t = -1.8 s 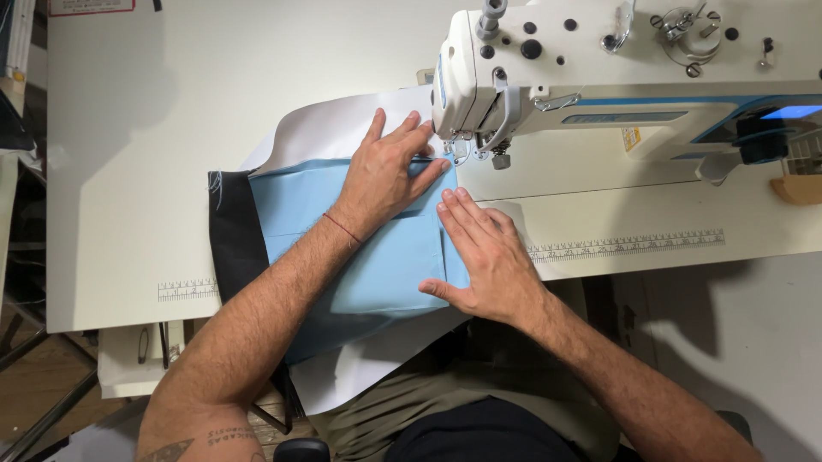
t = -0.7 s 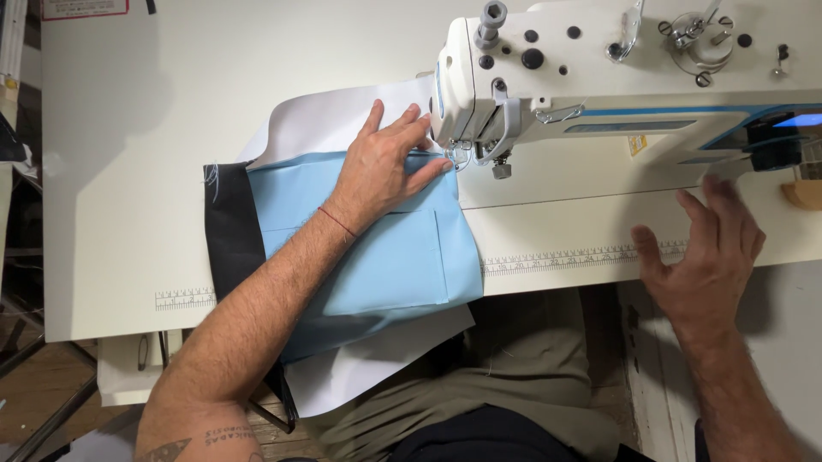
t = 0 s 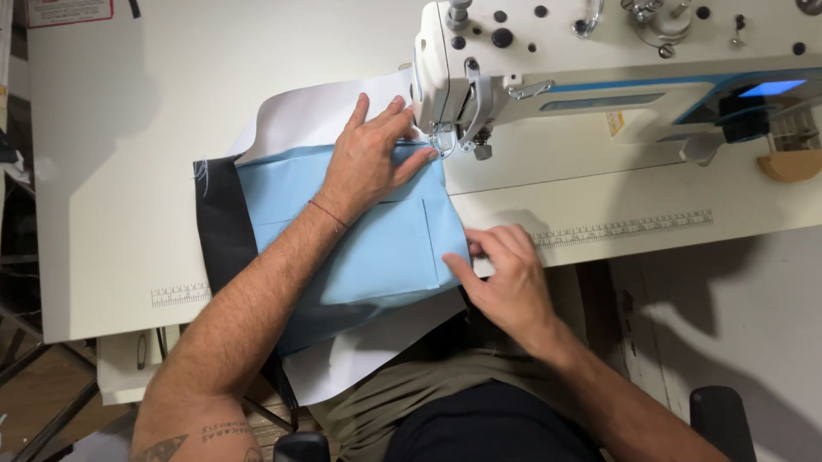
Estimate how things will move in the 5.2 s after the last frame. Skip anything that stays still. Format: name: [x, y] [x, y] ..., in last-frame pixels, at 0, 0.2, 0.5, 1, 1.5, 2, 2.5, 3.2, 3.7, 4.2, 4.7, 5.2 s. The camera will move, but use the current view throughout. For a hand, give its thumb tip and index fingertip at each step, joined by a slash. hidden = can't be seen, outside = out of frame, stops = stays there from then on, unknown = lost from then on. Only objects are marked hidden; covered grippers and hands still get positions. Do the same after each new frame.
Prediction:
blue, white and black vinyl cover: [337, 241] [337, 249] [347, 272] [340, 267] [330, 263] [331, 255] [328, 263] stops
left hand: [439, 150]/[415, 139] [433, 149]/[413, 136] [408, 193]/[402, 151] [357, 203]/[387, 197] [454, 210]/[413, 167] [461, 210]/[418, 159] stops
right hand: [446, 259]/[462, 236] [441, 268]/[476, 280] [467, 286]/[487, 307] [472, 303]/[462, 276] [467, 307]/[458, 284] [476, 259]/[464, 274] [463, 319]/[469, 347] [507, 334]/[476, 332] [454, 273]/[456, 287] [455, 278]/[456, 293] [457, 285]/[456, 297] [456, 285]/[455, 297]

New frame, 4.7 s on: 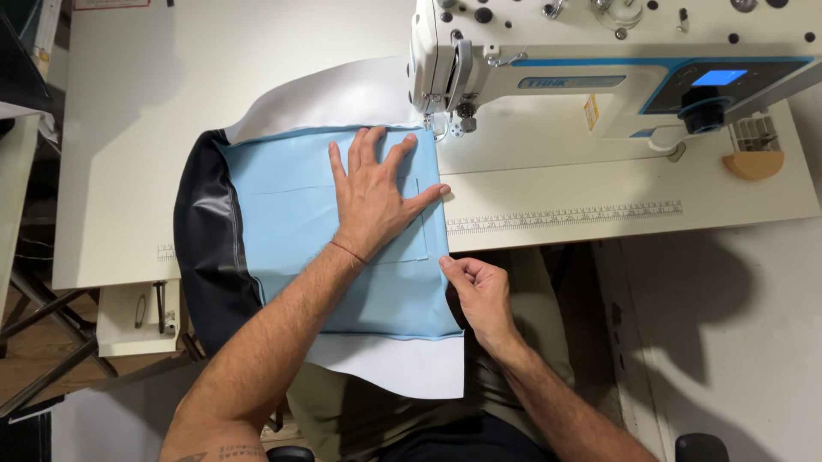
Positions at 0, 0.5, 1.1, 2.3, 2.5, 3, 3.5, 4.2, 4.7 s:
blue, white and black vinyl cover: [325, 228] [324, 228] [323, 220] [322, 219] [323, 216] [322, 216] [323, 209] [323, 201] [323, 197]
left hand: [449, 188]/[413, 141] [447, 188]/[412, 140] [441, 182]/[411, 134] [426, 144]/[419, 112] [422, 144]/[415, 112] [424, 144]/[416, 110] [423, 138]/[416, 105] [422, 132]/[417, 95] [439, 157]/[411, 103]

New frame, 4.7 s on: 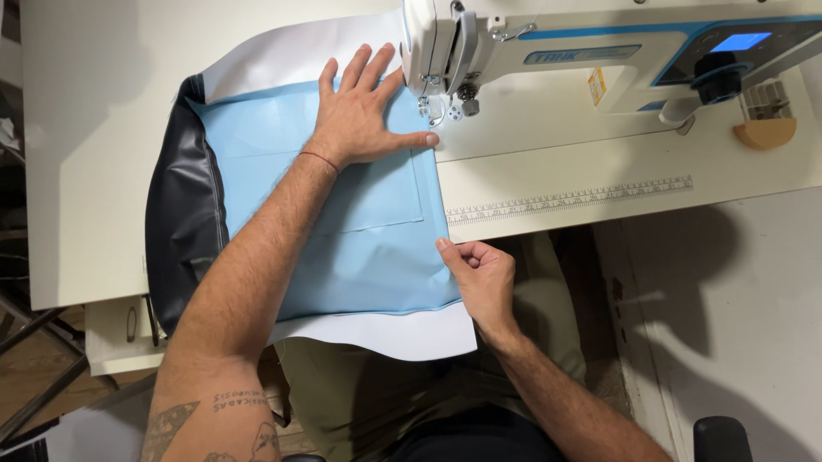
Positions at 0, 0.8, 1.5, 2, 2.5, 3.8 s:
blue, white and black vinyl cover: [313, 193] [312, 187] [308, 174] [308, 176] [307, 177] [312, 185]
left hand: [435, 143]/[401, 84] [436, 140]/[402, 73] [435, 137]/[411, 58] [429, 151]/[412, 88] [428, 157]/[406, 93] [413, 347]/[419, 340]
right hand: [441, 242]/[447, 264] [443, 246]/[445, 256] [442, 241]/[448, 263] [449, 273]/[460, 275] [442, 286]/[443, 267] [473, 302]/[471, 300]

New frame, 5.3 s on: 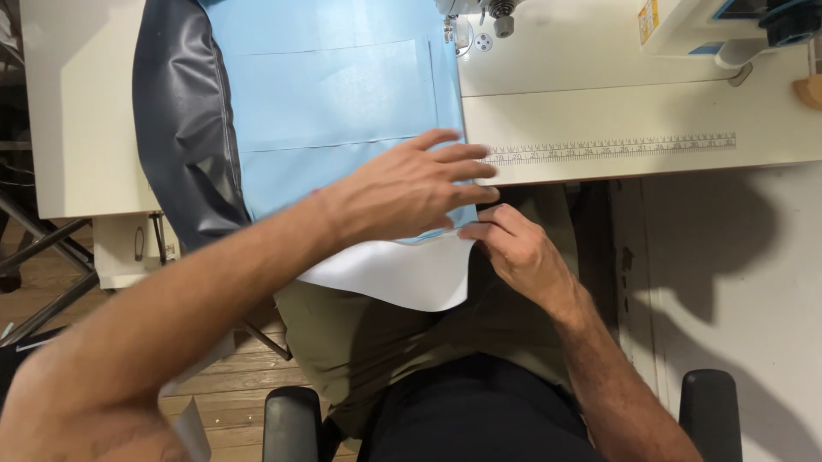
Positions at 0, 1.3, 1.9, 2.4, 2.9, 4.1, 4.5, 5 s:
left hand: [447, 230]/[485, 198] [467, 227]/[443, 230] [468, 217]/[438, 226] [453, 221]/[439, 225] [430, 262]/[436, 233] [444, 171]/[467, 167] [466, 187]/[467, 171] [461, 192]/[462, 170]
right hand: [480, 229]/[464, 232] [478, 221]/[462, 228] [468, 234]/[465, 238] [463, 234]/[463, 235] [464, 234]/[465, 234] [453, 242]/[458, 243] stops

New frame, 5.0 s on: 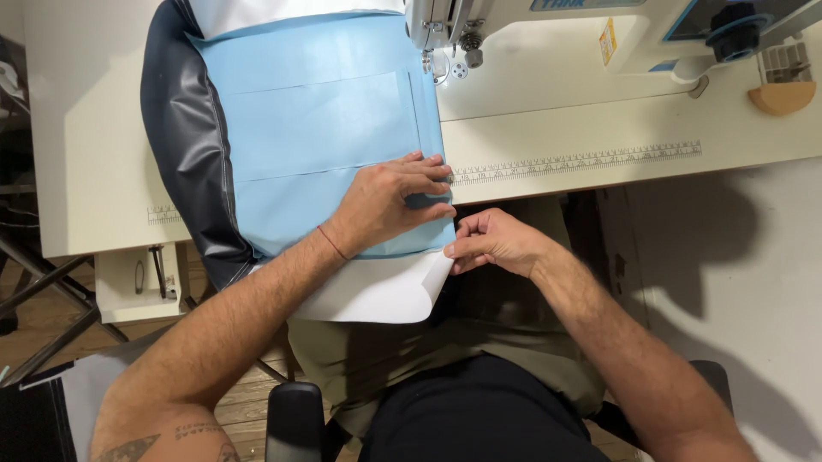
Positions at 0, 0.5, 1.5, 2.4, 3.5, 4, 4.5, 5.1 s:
blue, white and black vinyl cover: [308, 128] [308, 125] [308, 101] [306, 91] [305, 82] [295, 74] [296, 82] [296, 82]
left hand: [450, 209]/[450, 188] [448, 207]/[449, 186] [447, 182]/[447, 160] [444, 168]/[446, 146] [399, 123]/[378, 57] [437, 97]/[389, 15] stops
right hand: [448, 254]/[456, 249] [447, 257]/[455, 250] [448, 226]/[450, 228] [447, 206]/[463, 196] [453, 198]/[446, 194] [455, 198]/[445, 191] [453, 199]/[446, 195] [448, 202]/[445, 195]

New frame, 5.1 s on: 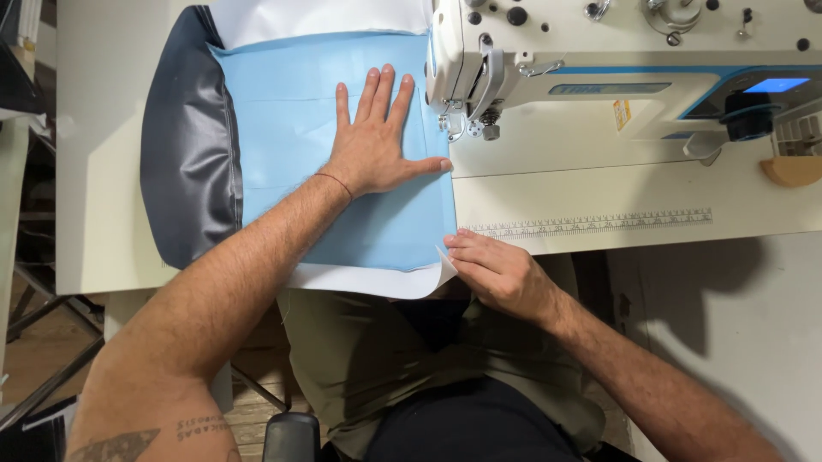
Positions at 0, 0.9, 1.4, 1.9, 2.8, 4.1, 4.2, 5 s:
blue, white and black vinyl cover: [311, 144] [312, 140] [309, 134] [309, 127] [314, 124] [306, 123] [306, 120] [305, 115]
left hand: [450, 163]/[408, 77] [449, 161]/[407, 73] [448, 156]/[406, 67] [446, 145]/[404, 57] [341, 268]/[330, 221] [415, 224]/[448, 186] [419, 227]/[451, 194] [412, 224]/[443, 193]
right hand: [456, 270]/[453, 261] [453, 262]/[454, 256] [441, 277]/[450, 254] [439, 277]/[451, 246] [447, 267]/[453, 242] [450, 243]/[443, 237] [447, 241]/[449, 240] [446, 235]/[449, 236]

